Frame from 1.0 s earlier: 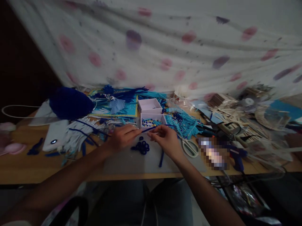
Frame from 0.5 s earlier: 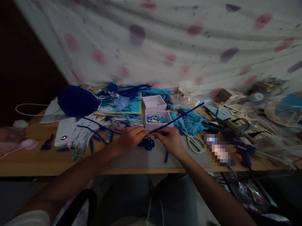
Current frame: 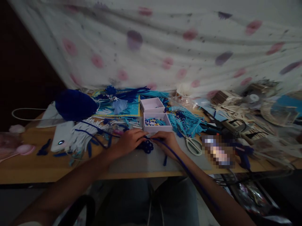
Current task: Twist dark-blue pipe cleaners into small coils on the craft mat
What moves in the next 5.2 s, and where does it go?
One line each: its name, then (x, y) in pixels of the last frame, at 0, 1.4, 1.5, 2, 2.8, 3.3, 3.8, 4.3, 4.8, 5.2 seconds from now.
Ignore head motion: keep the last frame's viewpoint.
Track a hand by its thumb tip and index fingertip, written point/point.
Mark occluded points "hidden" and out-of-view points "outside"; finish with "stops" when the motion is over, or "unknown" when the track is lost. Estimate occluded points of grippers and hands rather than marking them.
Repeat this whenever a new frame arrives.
long dark-blue pipe cleaner: (182, 163) (181, 134) (186, 164) (177, 119) (168, 126) (178, 175) (170, 123) (169, 130) (177, 131) (164, 160)
left hand: (146, 138)/(149, 136) (149, 137)/(149, 139) (150, 138)/(148, 142) (149, 141)/(151, 141) (149, 141)/(153, 140) (153, 144)/(149, 150) (148, 142)/(152, 140) (149, 140)/(151, 139) (148, 141)/(151, 142) (152, 143)/(150, 147)
right hand: (151, 139)/(150, 141) (153, 137)/(154, 138) (155, 140)/(153, 142) (152, 140)/(153, 141) (153, 140)/(157, 143) (156, 145)/(152, 145) (154, 141)/(157, 143) (155, 141)/(158, 145) (154, 139)/(155, 142) (158, 143)/(152, 145)

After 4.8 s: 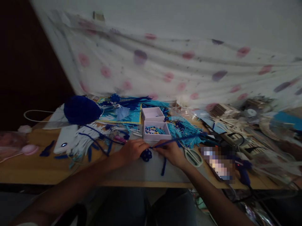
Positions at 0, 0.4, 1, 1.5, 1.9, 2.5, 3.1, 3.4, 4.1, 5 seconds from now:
long dark-blue pipe cleaner: (175, 140) (162, 168) (172, 164) (178, 132) (183, 166) (174, 143) (167, 132) (173, 151) (178, 137) (168, 139)
left hand: (147, 149)/(149, 150) (150, 151)/(148, 155) (152, 152)/(148, 157) (146, 148)/(149, 148) (151, 154)/(145, 158) (149, 147)/(148, 151) (145, 147)/(151, 146) (150, 145)/(147, 148) (149, 144)/(145, 150) (146, 149)/(151, 147)
right hand: (152, 147)/(154, 150) (156, 151)/(150, 153) (155, 149)/(153, 153) (153, 148)/(157, 151) (157, 152)/(153, 154) (155, 147)/(154, 148) (155, 146)/(157, 147) (157, 149)/(156, 149) (157, 147)/(156, 147) (153, 150)/(156, 154)

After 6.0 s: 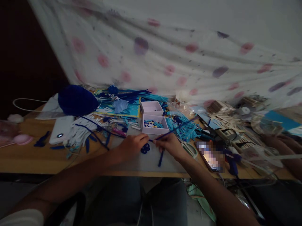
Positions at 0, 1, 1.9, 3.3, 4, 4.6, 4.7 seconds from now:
long dark-blue pipe cleaner: (174, 129) (160, 164) (163, 145) (168, 132) (169, 135) (156, 166) (160, 139)
left hand: (145, 142)/(149, 140) (147, 145)/(147, 146) (145, 141)/(146, 144) (146, 143)/(149, 143) (145, 144)/(150, 143) (147, 146)/(146, 149) (147, 142)/(149, 144)
right hand: (151, 142)/(155, 146) (153, 145)/(150, 147) (151, 143)/(150, 146) (150, 142)/(153, 146) (151, 142)/(155, 147) (154, 149)/(150, 150) (152, 144)/(152, 148)

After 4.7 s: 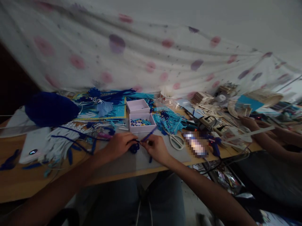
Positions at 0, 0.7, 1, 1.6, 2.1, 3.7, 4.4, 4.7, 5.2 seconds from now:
long dark-blue pipe cleaner: (147, 136) (147, 166) (155, 132) (148, 155) (148, 162) (146, 160) (157, 148) (157, 152) (146, 164)
left hand: (135, 142)/(137, 142) (138, 147)/(138, 150) (134, 145)/(139, 143) (136, 145)/(138, 146) (135, 146)/(136, 150) (135, 143)/(138, 146) (135, 141)/(137, 145) (137, 142)/(140, 144) (135, 143)/(137, 148)
right hand: (140, 143)/(141, 146) (144, 148)/(140, 149) (138, 143)/(143, 147) (142, 145)/(140, 148) (142, 149)/(139, 151) unknown

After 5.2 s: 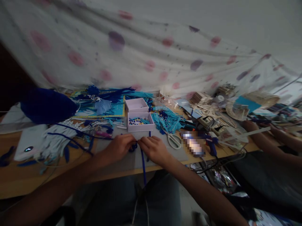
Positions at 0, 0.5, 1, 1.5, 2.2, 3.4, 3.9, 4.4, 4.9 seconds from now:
long dark-blue pipe cleaner: (143, 162) (149, 130) (146, 159) (150, 134) (150, 133) (148, 145) (147, 153) (149, 137) (152, 134)
left hand: (133, 141)/(135, 146) (130, 142)/(137, 139) (136, 140)/(136, 143) (133, 141)/(136, 143) (132, 142)/(136, 144) (134, 141)/(135, 144) (135, 141)/(136, 143) (136, 140)/(136, 144) (130, 144)/(136, 142)
right hand: (140, 145)/(138, 146) (136, 139)/(140, 143) (141, 145)/(137, 144) (139, 141)/(139, 144) (137, 141)/(140, 146) (156, 141)/(156, 124) (163, 129)/(159, 118) (139, 141)/(138, 142) (137, 140)/(136, 142)

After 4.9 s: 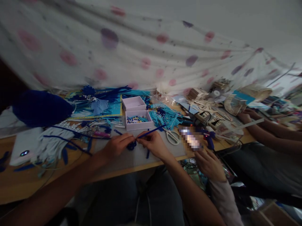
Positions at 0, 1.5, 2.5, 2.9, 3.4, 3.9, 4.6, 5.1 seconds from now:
long dark-blue pipe cleaner: (150, 132) (148, 132) (145, 130) (142, 149) (142, 138) (145, 131) (145, 131) (137, 155)
left hand: (129, 143)/(135, 140) (133, 139)/(134, 139) (128, 138)/(132, 140) (135, 139)/(132, 142) (132, 136)/(132, 140) (129, 139)/(132, 140) (130, 138)/(132, 139) (135, 141)/(133, 144)

